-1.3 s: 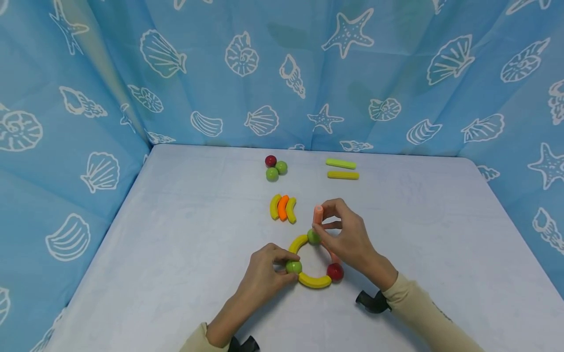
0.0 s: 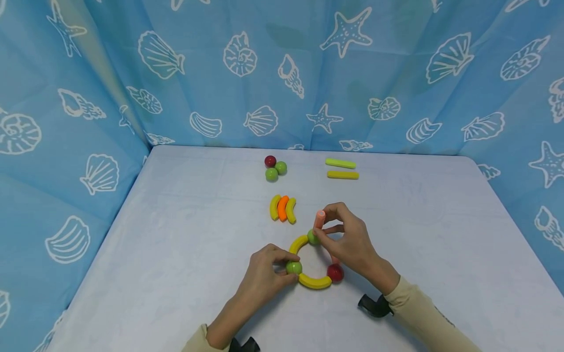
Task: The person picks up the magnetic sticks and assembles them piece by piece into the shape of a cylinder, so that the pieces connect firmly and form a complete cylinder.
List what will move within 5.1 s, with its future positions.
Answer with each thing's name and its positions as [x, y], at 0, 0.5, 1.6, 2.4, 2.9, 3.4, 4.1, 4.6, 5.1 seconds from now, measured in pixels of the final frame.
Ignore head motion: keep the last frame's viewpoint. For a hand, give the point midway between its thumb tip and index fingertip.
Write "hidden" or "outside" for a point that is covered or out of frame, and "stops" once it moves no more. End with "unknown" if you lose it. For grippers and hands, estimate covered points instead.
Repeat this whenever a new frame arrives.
yellow straight magnetic stick: [343, 175] [343, 175] [343, 175] [343, 175] [335, 175] [332, 175] [333, 174] [342, 178] [351, 190]
right hand: [321, 222] [327, 221] [344, 196] [344, 180] [341, 175] [336, 175] [338, 173] [344, 179] [349, 188]

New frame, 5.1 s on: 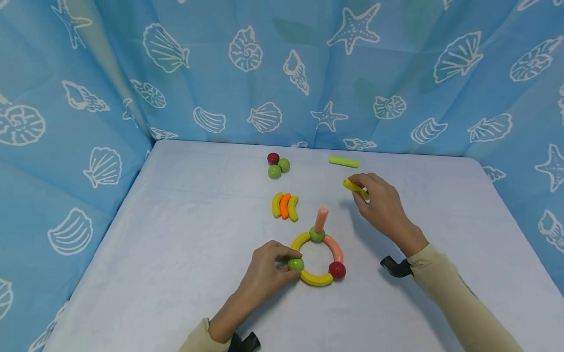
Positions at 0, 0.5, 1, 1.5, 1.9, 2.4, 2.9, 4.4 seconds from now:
yellow straight magnetic stick: [355, 189] [361, 196] [359, 206] [349, 218] [336, 225] [321, 233] [308, 238] [301, 250]
right hand: [352, 187] [359, 195] [359, 206] [349, 218] [337, 227] [324, 232] [312, 236] [312, 248]

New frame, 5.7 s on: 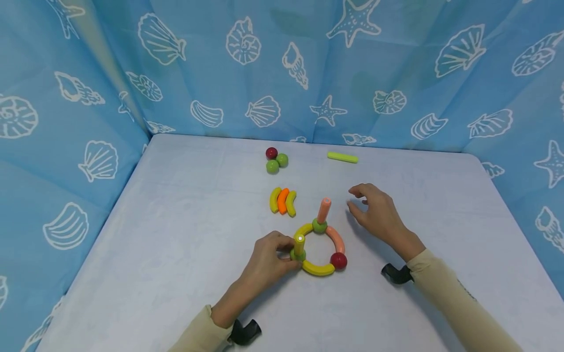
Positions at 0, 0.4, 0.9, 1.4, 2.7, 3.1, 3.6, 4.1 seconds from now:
right hand: [350, 198] [349, 183] [346, 171] [342, 161] [340, 157] [340, 156] [342, 161] [345, 162]

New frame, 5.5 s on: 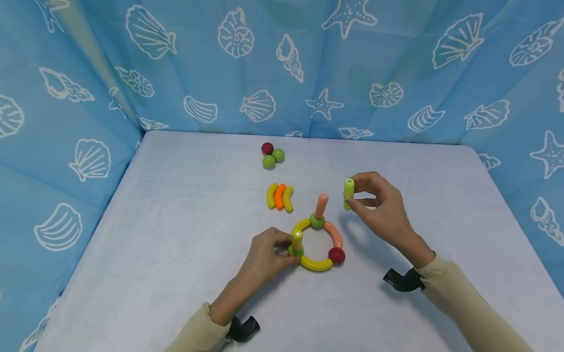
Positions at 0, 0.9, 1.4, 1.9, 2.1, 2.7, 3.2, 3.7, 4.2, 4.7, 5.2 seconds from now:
light green straight magnetic stick: [349, 194] [348, 226] [345, 241] [344, 245] stops
right hand: [349, 191] [350, 224] [347, 239] [346, 245] [343, 249] [340, 257] stops

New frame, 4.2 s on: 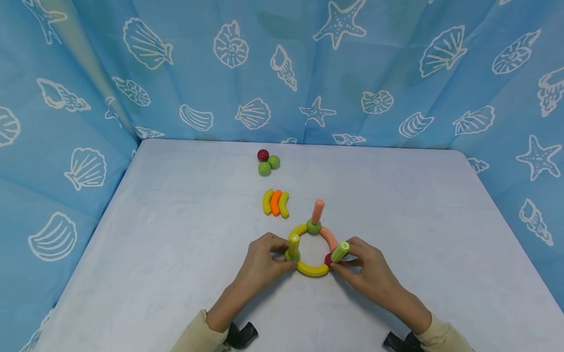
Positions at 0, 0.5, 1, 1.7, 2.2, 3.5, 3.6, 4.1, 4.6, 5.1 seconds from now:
light green straight magnetic stick: [340, 251] [340, 252] [340, 252] [340, 251] [340, 249] [346, 240] stops
left hand: [298, 253] [298, 252] [298, 253] [286, 248] [274, 240] [245, 198] [245, 195] [253, 182] [259, 173] [269, 166]
right hand: [335, 261] [334, 262] [335, 262] [335, 260] [334, 259] [340, 250] stops

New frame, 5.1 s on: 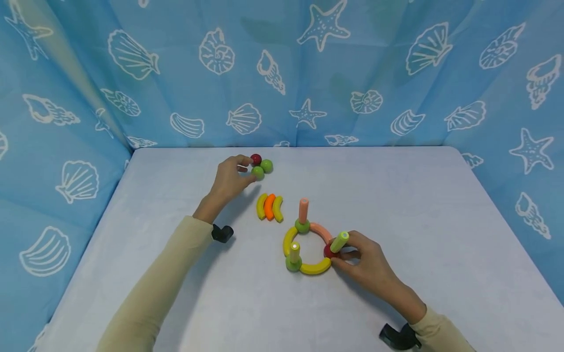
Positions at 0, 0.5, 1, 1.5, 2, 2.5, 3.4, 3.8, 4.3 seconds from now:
green magnetic ball: [257, 173] [258, 172] [257, 172] [252, 174] [238, 179] [232, 187] [233, 211] [237, 215] [254, 216]
left hand: [261, 169] [268, 170] [267, 172] [262, 174] [248, 179] [243, 187] [244, 213] [249, 217] [265, 220]

